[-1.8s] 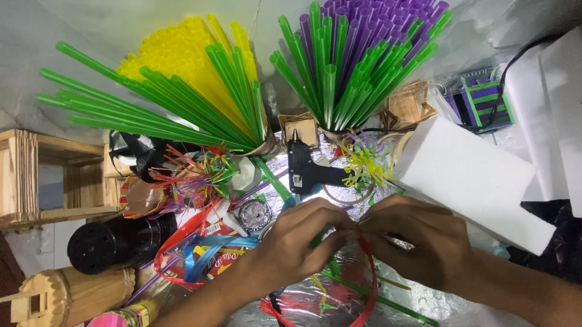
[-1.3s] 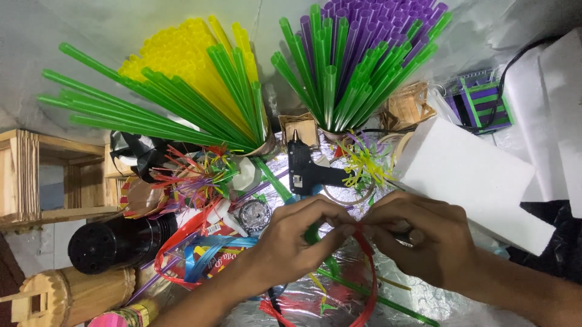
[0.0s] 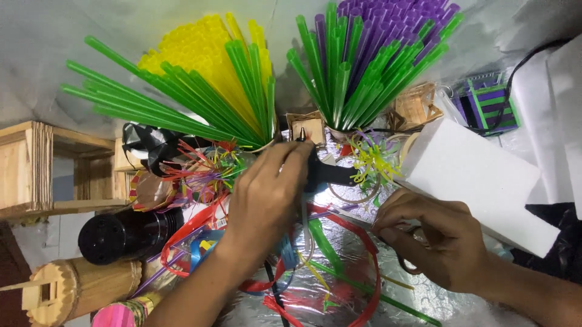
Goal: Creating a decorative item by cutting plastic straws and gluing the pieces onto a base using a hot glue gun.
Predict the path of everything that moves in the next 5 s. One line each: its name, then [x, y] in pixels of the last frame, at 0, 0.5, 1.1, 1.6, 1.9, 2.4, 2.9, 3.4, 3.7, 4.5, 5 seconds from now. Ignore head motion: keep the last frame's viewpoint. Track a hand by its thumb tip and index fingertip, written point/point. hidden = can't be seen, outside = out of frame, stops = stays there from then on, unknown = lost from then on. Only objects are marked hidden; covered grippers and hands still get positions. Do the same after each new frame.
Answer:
bunch of thin red straw strips: [306, 138] [305, 126] [303, 127] [303, 127] [303, 127] [300, 127] [368, 215] [354, 204] [356, 209] [365, 212] [357, 203]
left hand: [302, 162]/[306, 145] [293, 194]/[310, 138] [363, 230]/[373, 219] [297, 220]/[308, 232] [294, 220]/[307, 204] [291, 222]/[307, 203] [293, 221]/[306, 215] [337, 211]/[340, 204] [340, 216]/[341, 207] [349, 218]/[351, 207] [346, 207]/[350, 198]
right hand: [385, 231]/[376, 229] [376, 237]/[371, 233] [379, 233]/[377, 223] [351, 210]/[345, 179] [320, 177]/[315, 140] [320, 164]/[306, 137] [387, 245]/[378, 223] [379, 224]/[408, 226] [349, 239]/[341, 205] [356, 220]/[356, 212] [370, 216]/[360, 193]

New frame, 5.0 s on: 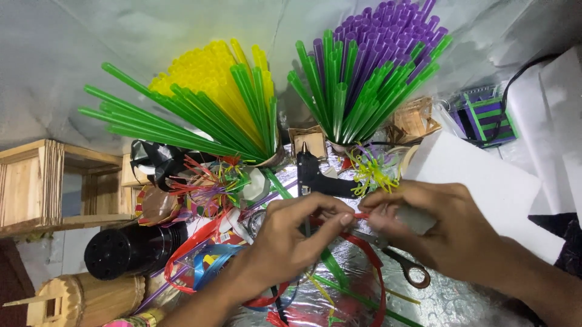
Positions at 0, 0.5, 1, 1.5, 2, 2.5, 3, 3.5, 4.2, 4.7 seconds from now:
bunch of thin red straw strips: [359, 216] [354, 218] [355, 218] [353, 217] [358, 222] [360, 221] [354, 221] [352, 227] [346, 221] [334, 231]
left hand: [348, 220]/[352, 211] [334, 220]/[345, 225] [345, 221]/[349, 220] [349, 222]/[352, 221] [357, 233]/[355, 215] [361, 229]/[359, 215] [334, 214]/[335, 212] [341, 224]/[334, 222] [332, 205]/[331, 201] [322, 215]/[312, 202]
right hand: [372, 228]/[362, 206] [359, 233]/[357, 220] [362, 230]/[365, 226] [367, 230]/[358, 215] [365, 226]/[365, 219] [358, 232]/[363, 221] [397, 229]/[403, 220] [354, 239]/[361, 226] [354, 245]/[357, 221] [348, 229]/[339, 212]

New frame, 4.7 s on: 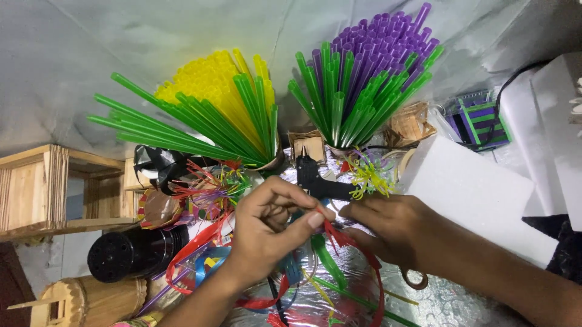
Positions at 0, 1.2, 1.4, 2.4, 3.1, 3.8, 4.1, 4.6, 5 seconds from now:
black hot glue gun: [316, 183] [335, 263] [395, 278] [402, 241] [398, 245] [394, 245] [401, 248] [398, 249] [403, 253]
bunch of thin red straw strips: [334, 233] [287, 221] [330, 221] [335, 222] [332, 218] [334, 219] [335, 220] [333, 221] [336, 224]
left hand: [321, 218]/[311, 205] [279, 212]/[267, 224] [320, 220]/[321, 230] [327, 226]/[299, 243] [330, 230]/[293, 245] [328, 227]/[292, 244] [328, 228]/[291, 245] [326, 225]/[286, 245] [327, 227]/[286, 240]
right hand: [347, 231]/[339, 214] [336, 247]/[339, 227] [376, 272]/[376, 236] [415, 240]/[398, 227] [409, 238]/[404, 227] [407, 250]/[404, 231] [408, 240]/[406, 231] [401, 260]/[404, 233] [398, 270]/[402, 234]

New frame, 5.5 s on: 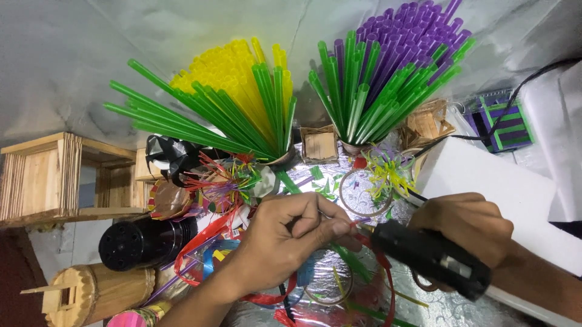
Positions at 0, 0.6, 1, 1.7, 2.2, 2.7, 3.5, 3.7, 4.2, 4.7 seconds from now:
black hot glue gun: [429, 256] [431, 257] [435, 256] [430, 258] [429, 259] [349, 218] [336, 194] stops
bunch of thin red straw strips: [352, 224] [354, 231] [351, 231] [349, 234] [350, 233] [298, 224] [367, 249] [369, 249] [364, 265] [367, 251]
left hand: [342, 225]/[294, 238] [342, 230]/[293, 237] [344, 229]/[293, 239] [342, 229]/[291, 242] [338, 226]/[287, 238] [286, 218]/[248, 261] [359, 248]/[308, 252] [357, 245]/[308, 251] [354, 258]/[303, 249] [360, 248]/[308, 243]
right hand: [409, 262]/[417, 235] [426, 278]/[422, 231] [423, 251]/[416, 233] [421, 256]/[413, 235] [427, 263]/[413, 239] [367, 227]/[356, 199] [391, 261]/[374, 215] [381, 264]/[357, 225] [397, 285]/[400, 250] [380, 265]/[369, 247]

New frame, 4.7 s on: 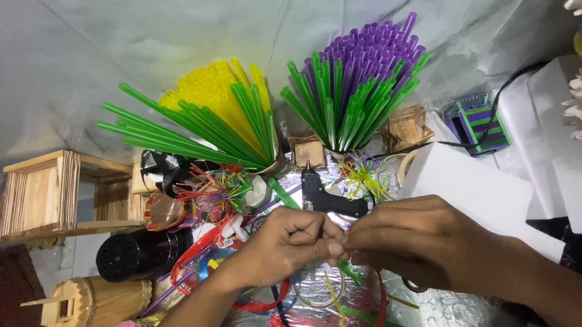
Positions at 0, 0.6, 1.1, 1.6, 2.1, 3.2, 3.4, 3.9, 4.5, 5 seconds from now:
bunch of thin red straw strips: [346, 251] [343, 240] [337, 243] [341, 249] [340, 251] [336, 240] [332, 250] [338, 234] [336, 237] [340, 232]
left hand: [342, 248]/[292, 245] [347, 259]/[345, 225] [324, 225]/[337, 216] [314, 202]/[338, 225] [390, 304]/[380, 322] [385, 299]/[382, 300] [386, 301]/[377, 300] stops
right hand: [356, 262]/[347, 246] [365, 240]/[369, 237] [370, 252]/[360, 233] [371, 247]/[366, 237] [372, 245]/[362, 240] [368, 239]/[351, 229] [363, 244]/[348, 232] [363, 234]/[348, 226] [366, 238]/[346, 231] [371, 227]/[352, 223]

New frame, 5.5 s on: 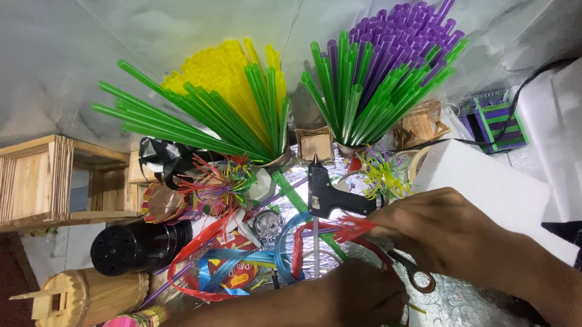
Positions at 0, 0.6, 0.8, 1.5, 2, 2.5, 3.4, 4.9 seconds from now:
bunch of thin red straw strips: [356, 229] [358, 241] [361, 235] [367, 251] [364, 244] [357, 250] [362, 247] [362, 232]
left hand: [401, 301]/[386, 306] [404, 300]/[386, 300] [403, 299]/[392, 298] [408, 302]/[393, 300] [410, 302]/[391, 305] [415, 305]/[399, 306] [411, 305]/[396, 300] [361, 235]/[351, 197]
right hand: [387, 245]/[366, 229] [389, 239]/[369, 226] [388, 238]/[360, 217] [383, 244]/[367, 231] [377, 241]/[355, 219] [386, 240]/[357, 228] [375, 234]/[381, 230] [383, 235]/[372, 218]

